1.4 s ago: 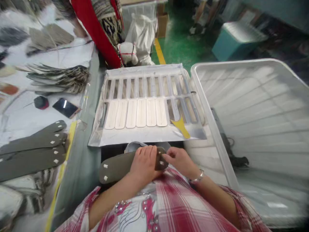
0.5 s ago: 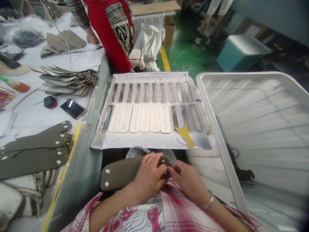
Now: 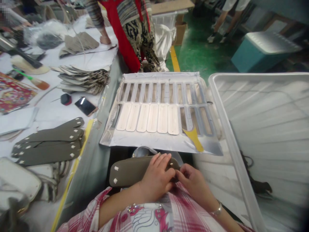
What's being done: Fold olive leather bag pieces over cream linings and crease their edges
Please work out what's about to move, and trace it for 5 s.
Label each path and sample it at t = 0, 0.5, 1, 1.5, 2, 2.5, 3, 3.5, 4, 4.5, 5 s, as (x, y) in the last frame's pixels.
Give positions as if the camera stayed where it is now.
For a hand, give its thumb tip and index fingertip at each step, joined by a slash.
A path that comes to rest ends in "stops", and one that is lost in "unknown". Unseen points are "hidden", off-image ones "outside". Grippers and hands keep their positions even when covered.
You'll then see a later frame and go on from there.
olive leather bag with studded base: (142, 171) (136, 171) (129, 171) (132, 174) (131, 174) (134, 175) (143, 175) (139, 177) (139, 190) (140, 189) (138, 192)
left hand: (176, 183)/(176, 173) (109, 174)/(111, 164) (109, 175)/(112, 161) (110, 174)/(112, 161) (110, 173)/(113, 161) (118, 177)/(115, 156) (138, 190)/(136, 156) (146, 190)/(141, 161) (119, 169)/(119, 148) (127, 171)/(128, 156) (130, 180)/(133, 153)
right hand: (178, 171)/(184, 178) (141, 175)/(137, 159) (123, 184)/(115, 171) (148, 182)/(139, 168) (120, 181)/(118, 162) (122, 185)/(121, 161) (154, 159)/(157, 156) (143, 166)/(146, 160) (150, 151)/(150, 135) (158, 171)/(158, 153) unknown

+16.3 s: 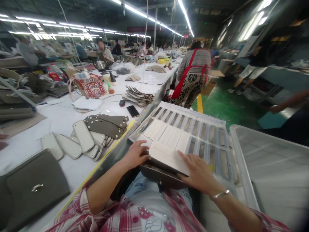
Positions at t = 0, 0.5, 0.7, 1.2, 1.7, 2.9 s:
olive leather bag body with clasp: (162, 176) (157, 175) (158, 177) (160, 176) (158, 173) (166, 169)
cream oblong lining panel: (169, 158) (161, 162) (162, 165) (161, 166) (159, 164) (167, 166)
left hand: (148, 157)/(148, 152) (139, 157)/(139, 151) (138, 157)/(140, 149) (138, 160)/(143, 158) (140, 157)/(142, 159) (174, 175)/(184, 173)
right hand: (180, 172)/(178, 152) (173, 172)/(166, 158) (175, 175)/(166, 161) (173, 178)/(163, 161) (170, 178)/(161, 160) (191, 178)/(185, 168)

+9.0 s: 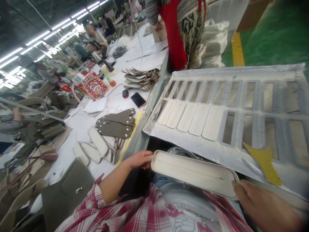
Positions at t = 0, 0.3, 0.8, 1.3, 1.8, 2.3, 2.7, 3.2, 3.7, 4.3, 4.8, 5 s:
olive leather bag body with clasp: (193, 179) (192, 178) (189, 177) (184, 174) (184, 176) (184, 175) (183, 185) (188, 177) (193, 181) (194, 185) stops
cream oblong lining panel: (193, 174) (192, 173) (190, 173) (184, 170) (184, 172) (185, 170) (184, 174) (188, 171) (193, 178) (194, 182) stops
left hand: (155, 156)/(150, 161) (156, 158)/(148, 161) (181, 181)/(180, 180) (209, 202)/(222, 187) (214, 210)/(222, 187) (216, 214)/(225, 187) (152, 155)/(150, 155) (157, 158)/(156, 153) (203, 172)/(218, 176) (211, 177)/(221, 179) (211, 178)/(212, 174) (209, 176)/(212, 172)
right hand: (242, 193)/(235, 192) (244, 196)/(233, 190) (242, 190)/(243, 203) (237, 186)/(237, 196) (235, 185)/(242, 197) (220, 179)/(237, 189) (226, 186)/(238, 191) (225, 183)/(238, 187) (228, 177)/(220, 175) (229, 181)/(221, 181) (224, 172)/(226, 182) (221, 174)/(224, 178)

